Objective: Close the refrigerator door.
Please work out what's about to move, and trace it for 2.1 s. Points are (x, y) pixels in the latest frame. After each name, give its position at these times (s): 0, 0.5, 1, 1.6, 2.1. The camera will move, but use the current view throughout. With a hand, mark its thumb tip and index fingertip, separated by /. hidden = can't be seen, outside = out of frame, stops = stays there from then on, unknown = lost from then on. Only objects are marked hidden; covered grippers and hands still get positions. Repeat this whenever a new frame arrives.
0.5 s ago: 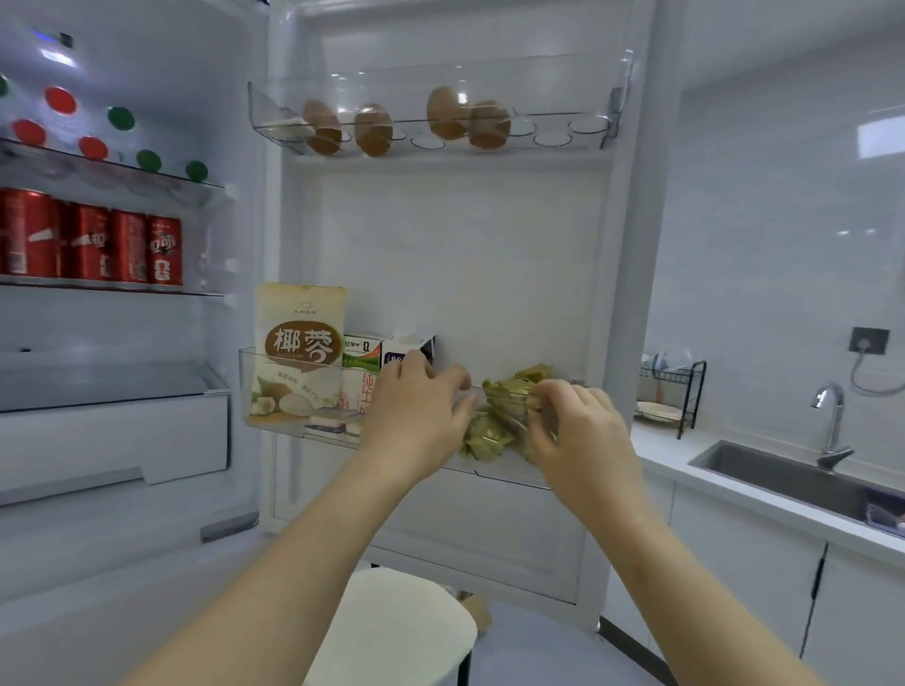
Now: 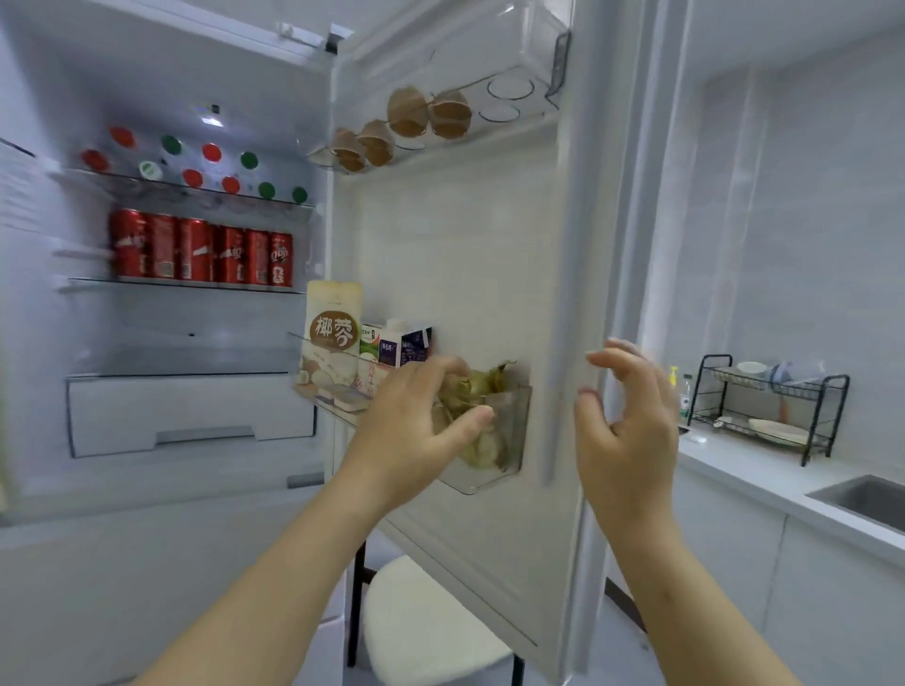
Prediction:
white refrigerator door: (474, 297) (442, 316) (223, 275) (132, 256) (159, 254)
left hand: (490, 407)/(475, 374) (319, 383)/(337, 362) (157, 387)/(71, 324) outside outside
right hand: (587, 389)/(582, 350) (554, 411)/(530, 398) (238, 442)/(206, 426) (46, 425)/(25, 390) (29, 378)/(26, 351)

